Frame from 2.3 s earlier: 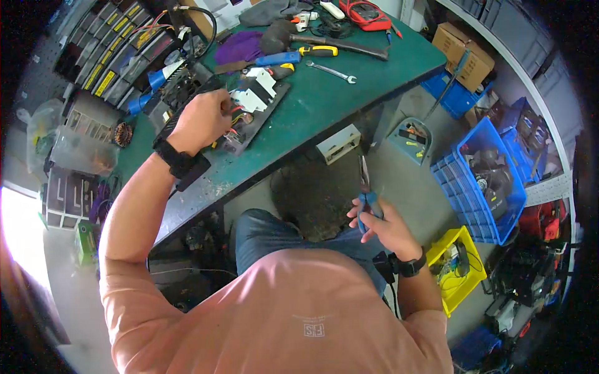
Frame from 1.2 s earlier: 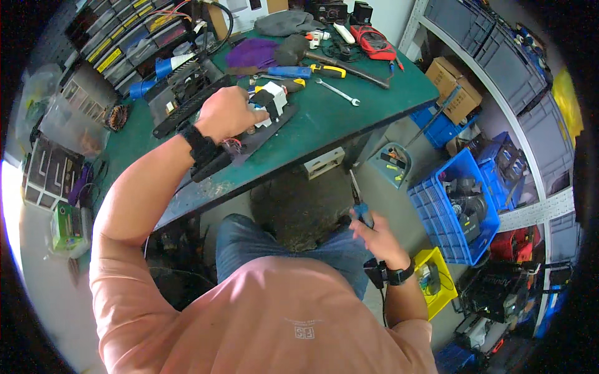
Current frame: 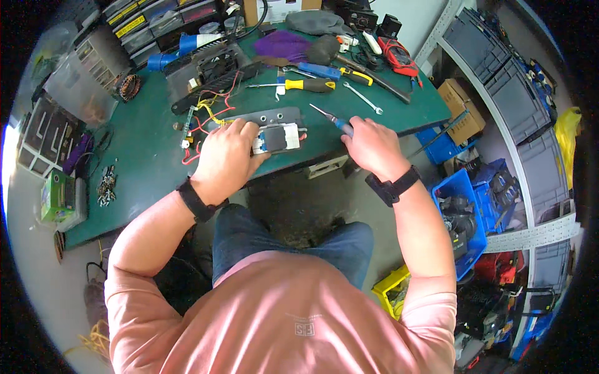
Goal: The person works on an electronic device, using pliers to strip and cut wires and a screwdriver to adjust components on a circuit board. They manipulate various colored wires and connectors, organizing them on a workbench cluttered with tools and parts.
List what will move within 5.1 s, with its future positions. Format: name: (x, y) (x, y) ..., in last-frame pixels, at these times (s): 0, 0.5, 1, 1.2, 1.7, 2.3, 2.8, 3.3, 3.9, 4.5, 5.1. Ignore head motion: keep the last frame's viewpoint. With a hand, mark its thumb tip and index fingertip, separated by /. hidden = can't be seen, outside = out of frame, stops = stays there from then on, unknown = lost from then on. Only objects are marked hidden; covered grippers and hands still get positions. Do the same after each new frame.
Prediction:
blue-handled needle-nose pliers: (337, 122) (332, 146) (304, 173) (296, 171) (272, 164) (268, 164) (267, 150) (264, 150) (264, 156) (265, 153) (270, 172)
black plate with white circuit breaker: (274, 134) (257, 127) (257, 127) (257, 127) (257, 127) (257, 127) (261, 122) (259, 124) (267, 132) stops
green circuit board with colored wires: (191, 124) (217, 131) (178, 130) (178, 130) (178, 130) (178, 130) (188, 128) (188, 136) (192, 138) (208, 115) (203, 116)
left hand: (260, 157)/(253, 130) (221, 138)/(226, 115) (167, 160)/(162, 150) (203, 172)/(201, 161) (231, 137)/(231, 133) (239, 132)/(237, 132) (246, 129)/(247, 129) (249, 149)/(247, 146) (244, 152)/(244, 148) (231, 144)/(228, 136) (239, 129)/(236, 128)
right hand: (347, 138)/(357, 133) (330, 172)/(327, 167) (300, 197)/(296, 191) (293, 195)/(290, 187) (268, 188)/(270, 182) (263, 183)/(266, 183) (261, 166)/(263, 172) (260, 166)/(263, 176) (253, 174)/(259, 183) (258, 172)/(264, 180) (264, 189)/(267, 196)

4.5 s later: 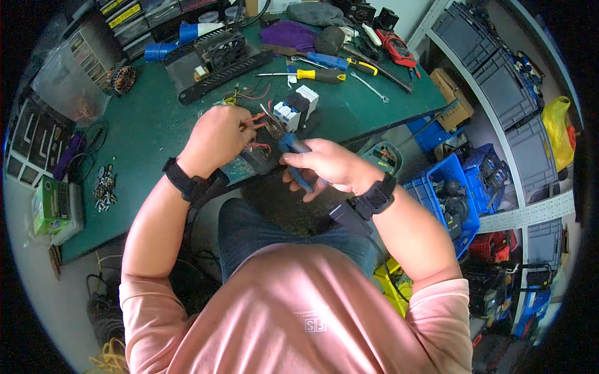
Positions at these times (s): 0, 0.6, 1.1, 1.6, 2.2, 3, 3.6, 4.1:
blue-handled needle-nose pliers: (287, 140) (293, 159) (292, 154) (298, 146) (294, 153) (298, 137) (348, 155) (361, 177)
black plate with white circuit breaker: (292, 117) (292, 117) (292, 117) (298, 120) (293, 123) (309, 126) stops
green circuit board with colored wires: (227, 102) (225, 101) (225, 101) (244, 112) (243, 113) (210, 114) (221, 108) (269, 113)
left hand: (250, 132)/(246, 125) (262, 116)/(257, 115) (269, 124)/(264, 124) (280, 151)/(279, 148) (265, 154)/(269, 148) (206, 77)/(201, 80) (216, 120)/(217, 88) (273, 122)/(273, 110)
right hand: (283, 159)/(286, 168) (289, 177)/(288, 184) (286, 167)/(282, 175) (293, 157)/(297, 174) (284, 171)/(291, 182) (296, 155)/(303, 161) (345, 175)/(338, 175) (354, 198)/(351, 187)

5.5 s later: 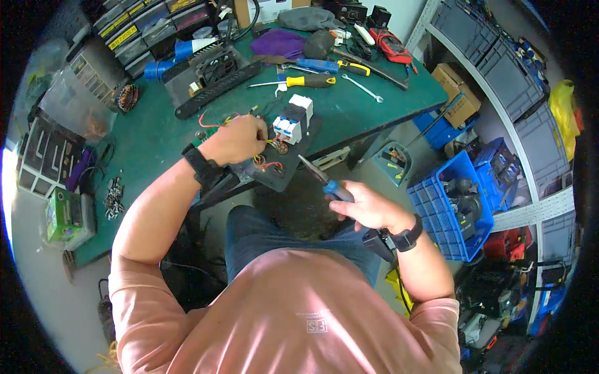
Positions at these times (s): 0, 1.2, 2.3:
blue-handled needle-nose pliers: (329, 186) (317, 199) (335, 202)
green circuit board with colored wires: (229, 122) (218, 127) (225, 135)
left hand: (260, 142)/(261, 140) (281, 144)/(278, 145) (239, 114)/(245, 104)
right hand: (329, 204)/(331, 199) (317, 223)/(306, 216) (331, 224)/(319, 214)

